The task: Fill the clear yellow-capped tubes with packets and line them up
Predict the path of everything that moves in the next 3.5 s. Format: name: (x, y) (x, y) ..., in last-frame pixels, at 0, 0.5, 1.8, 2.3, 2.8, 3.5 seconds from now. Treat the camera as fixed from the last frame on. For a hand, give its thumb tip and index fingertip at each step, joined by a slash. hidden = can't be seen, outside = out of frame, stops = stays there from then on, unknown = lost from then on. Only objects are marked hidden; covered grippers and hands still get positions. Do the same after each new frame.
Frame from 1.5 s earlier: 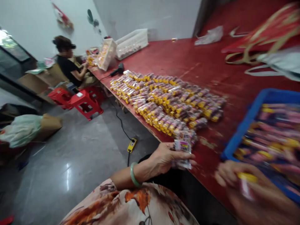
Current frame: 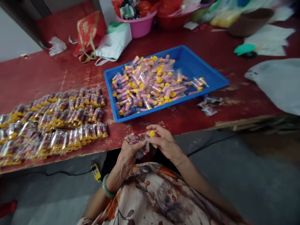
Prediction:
bunch of printed plastic packets: (137, 144) (156, 142) (150, 141) (148, 143) (134, 148) (131, 145)
clear yellow-capped tube: (150, 135) (176, 133) (179, 148) (173, 149) (157, 149) (143, 144)
left hand: (148, 141)/(145, 135) (165, 140)/(161, 136) (157, 131)/(153, 135) (154, 132)/(153, 136) (139, 137)/(141, 139) (142, 146)/(142, 144)
right hand: (147, 139)/(148, 129) (174, 134)/(170, 129) (178, 153)/(189, 151) (176, 155)/(179, 157) (155, 155)/(158, 152) (154, 154)/(150, 148)

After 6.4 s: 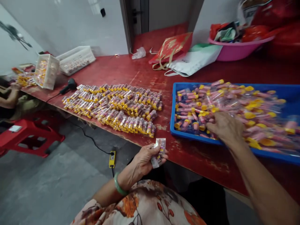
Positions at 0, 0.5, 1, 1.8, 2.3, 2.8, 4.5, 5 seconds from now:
bunch of printed plastic packets: (159, 153) (171, 152) (174, 151) (178, 159) (172, 157) (178, 163) (163, 159) (132, 137)
clear yellow-capped tube: hidden (195, 153) (196, 160) (196, 173) (187, 161) (194, 163) (175, 156) hidden
left hand: (162, 146)/(162, 147) (174, 148)/(171, 147) (177, 147)/(175, 151) (186, 152)/(183, 154) (185, 154)/(182, 155) (196, 167)/(193, 170) (176, 159)/(177, 165) (98, 109)/(95, 112)
right hand: (208, 119)/(209, 119) (179, 151)/(184, 151) unknown

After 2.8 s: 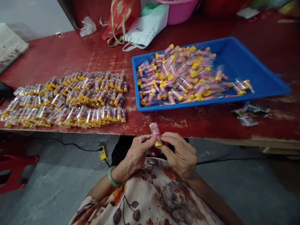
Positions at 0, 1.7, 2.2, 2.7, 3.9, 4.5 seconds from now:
bunch of printed plastic packets: (144, 141) (133, 141) (97, 133) (61, 125) hidden (245, 154)
clear yellow-capped tube: (156, 135) (142, 134) hidden hidden hidden hidden
clear yellow-capped tube: hidden hidden hidden hidden (278, 194) (298, 201)
left hand: (157, 138)/(158, 140) (141, 137)/(145, 142) (49, 116)/(45, 122) (74, 122)/(75, 116) unknown
right hand: (163, 143)/(159, 140) (149, 148)/(146, 149) (153, 145)/(150, 148) (180, 92)/(179, 94) (262, 181)/(258, 179) (274, 191)/(292, 177)

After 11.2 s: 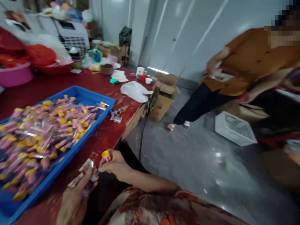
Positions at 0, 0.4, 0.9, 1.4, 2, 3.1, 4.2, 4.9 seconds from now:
bunch of printed plastic packets: (83, 177) (94, 174) (104, 185) (99, 188) (91, 187) (75, 200) (82, 194) (84, 191)
clear yellow-capped tube: (106, 157) (119, 156) (118, 169) (108, 175) (101, 170) (103, 183) (111, 182) (111, 177)
left hand: (96, 169)/(90, 166) (103, 166)/(96, 162) (110, 175)/(108, 170) (108, 183)/(109, 177) (98, 177)/(102, 175) (79, 184)/(83, 185) (86, 186)/(89, 184) (88, 179)/(94, 180)
right hand: (99, 168)/(106, 163) (112, 164)/(115, 160) (116, 171)/(114, 163) (107, 170)/(106, 166) (98, 168)/(98, 164) (108, 188)/(108, 180) (108, 172)/(109, 172) (112, 179)/(110, 175)

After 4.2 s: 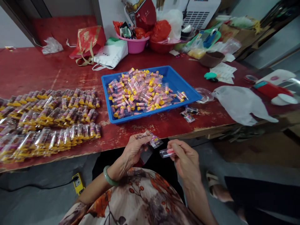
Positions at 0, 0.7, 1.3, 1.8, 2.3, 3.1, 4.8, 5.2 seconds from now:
bunch of printed plastic packets: (147, 139) (149, 139) (144, 135) (151, 142) (147, 141) (148, 143) hidden (107, 136)
clear yellow-capped tube: (168, 153) (175, 149) (160, 143) (163, 143) (158, 139) (158, 140) hidden hidden
left hand: (153, 137)/(152, 138) (157, 134)/(156, 138) (157, 134)/(154, 137) (165, 149)/(163, 146) (160, 145)/(159, 146) (159, 148)/(160, 145) unknown
right hand: (170, 144)/(168, 145) (172, 151)/(177, 148) (161, 154)/(164, 143) (162, 149)/(170, 145) (161, 151)/(166, 142) (163, 150)/(161, 145) (141, 104)/(140, 106) (140, 106)/(139, 105)

